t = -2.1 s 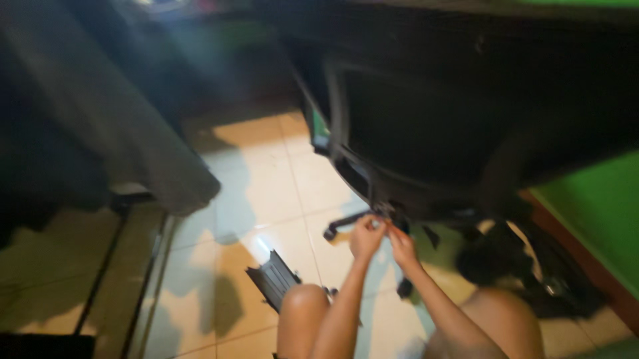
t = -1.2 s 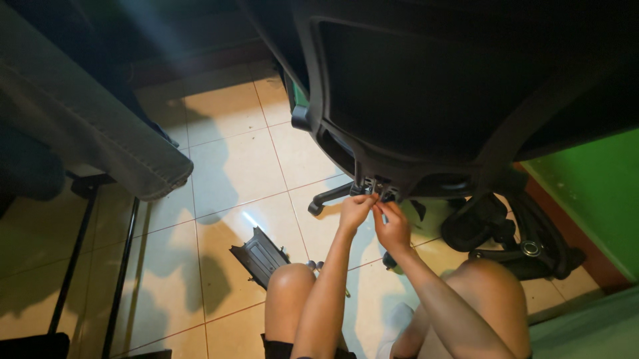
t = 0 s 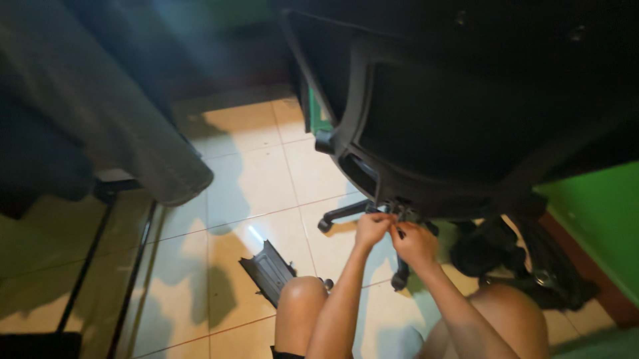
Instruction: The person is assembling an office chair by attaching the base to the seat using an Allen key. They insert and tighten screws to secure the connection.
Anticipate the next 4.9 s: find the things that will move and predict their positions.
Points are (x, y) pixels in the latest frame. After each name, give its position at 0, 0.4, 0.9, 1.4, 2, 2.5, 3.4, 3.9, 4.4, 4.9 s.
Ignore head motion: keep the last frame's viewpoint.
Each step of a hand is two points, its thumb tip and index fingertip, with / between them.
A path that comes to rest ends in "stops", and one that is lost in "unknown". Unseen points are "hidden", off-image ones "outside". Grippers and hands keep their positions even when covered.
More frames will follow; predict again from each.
metal Allen key: (397, 228) (402, 229) (416, 227) (393, 232) (395, 233) (418, 232) (387, 228) (400, 230) (414, 231) (356, 204)
left hand: (390, 220)/(391, 217) (392, 218)/(393, 217) (399, 222)/(398, 222) (386, 228)/(393, 225) (396, 227)/(392, 222) (394, 224)/(387, 218) (385, 219)/(362, 226) (401, 231)/(394, 224) (402, 223)/(388, 213) (371, 219)/(375, 216)
right hand: (391, 227)/(396, 229) (398, 229)/(398, 225) (435, 227)/(444, 236) (398, 233)/(392, 237) (396, 241)/(394, 224) (430, 240)/(439, 239) (386, 239)/(384, 226) (373, 232)/(372, 217) (430, 238)/(430, 235) (361, 212)/(357, 201)

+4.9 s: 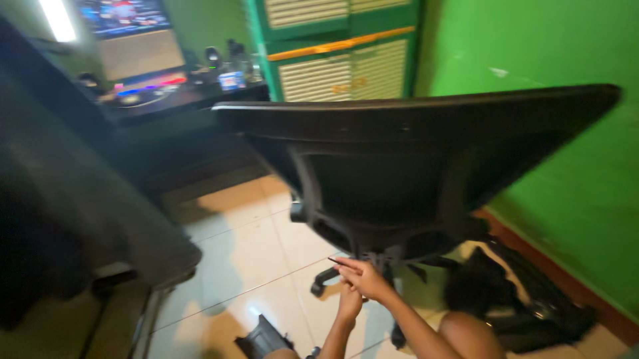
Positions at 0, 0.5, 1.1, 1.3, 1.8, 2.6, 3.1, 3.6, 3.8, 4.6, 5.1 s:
metal Allen key: (338, 263) (377, 282) (399, 269) (385, 272) (354, 279) (401, 280) (367, 272) (335, 264) (340, 280) (388, 281) (386, 269)
left hand: (356, 277)/(360, 272) (379, 284)/(372, 272) (379, 266)/(390, 270) (364, 270)/(372, 272) (338, 271)/(342, 270) (376, 270)/(376, 270) (370, 276)/(370, 266) (326, 273)/(328, 265) (325, 270)/(326, 268) (382, 270)/(384, 270) (374, 267)/(373, 262)
right hand: (342, 271)/(339, 261) (368, 300)/(361, 282) (416, 271)/(408, 266) (366, 255)/(356, 254) (351, 286)/(359, 270) (426, 289)/(425, 290) (361, 255)/(359, 254) (343, 267)/(339, 261) (342, 280)/(345, 261) (410, 276)/(403, 275) (402, 260)/(406, 262)

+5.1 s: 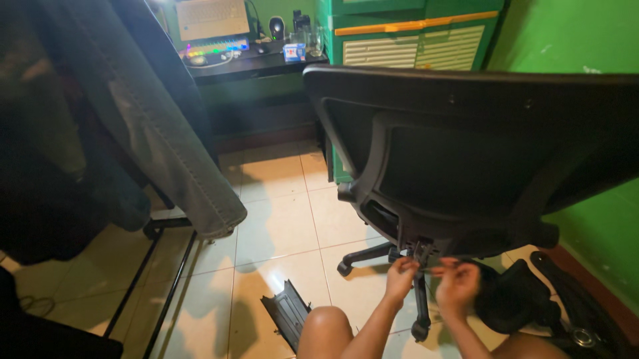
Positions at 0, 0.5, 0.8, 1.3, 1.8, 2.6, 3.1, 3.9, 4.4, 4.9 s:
metal Allen key: (428, 269) (384, 267) hidden hidden hidden (386, 306) (388, 289) (395, 288) (400, 288) (407, 307)
left hand: (415, 264)/(413, 260) (372, 247)/(374, 249) (423, 282)/(413, 270) (425, 265)/(427, 264) (417, 263)/(422, 264) (389, 279)/(392, 293) (385, 278)/(383, 298) (388, 284)/(383, 302) (396, 276)/(401, 298) (400, 286)/(405, 288)
right hand: (448, 264)/(452, 266) (381, 277)/(381, 264) (386, 295)/(385, 276) (420, 284)/(413, 277) (433, 268)/(423, 263) (400, 286)/(404, 302) (396, 282)/(392, 298) (400, 280)/(404, 302) (411, 274)/(403, 290) (414, 277)/(398, 280)

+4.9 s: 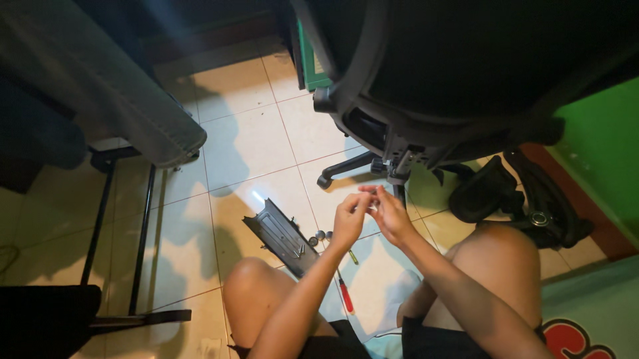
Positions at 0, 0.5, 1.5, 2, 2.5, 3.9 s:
metal Allen key: (374, 216) (380, 235) (380, 238) (375, 237) (340, 235) hidden
small metal screw: (372, 204) (365, 200) (371, 201) (372, 192) (339, 189) (302, 213)
left hand: (368, 197)/(373, 198) (365, 197)/(355, 202) (367, 193)/(365, 206) (371, 197)/(375, 190) (332, 189)/(339, 190) (311, 221)/(312, 213)
right hand: (383, 186)/(366, 191) (374, 198)/(376, 217) (385, 200)/(380, 214) (385, 192)/(384, 204) (355, 192)/(353, 207) (333, 284)/(344, 278)

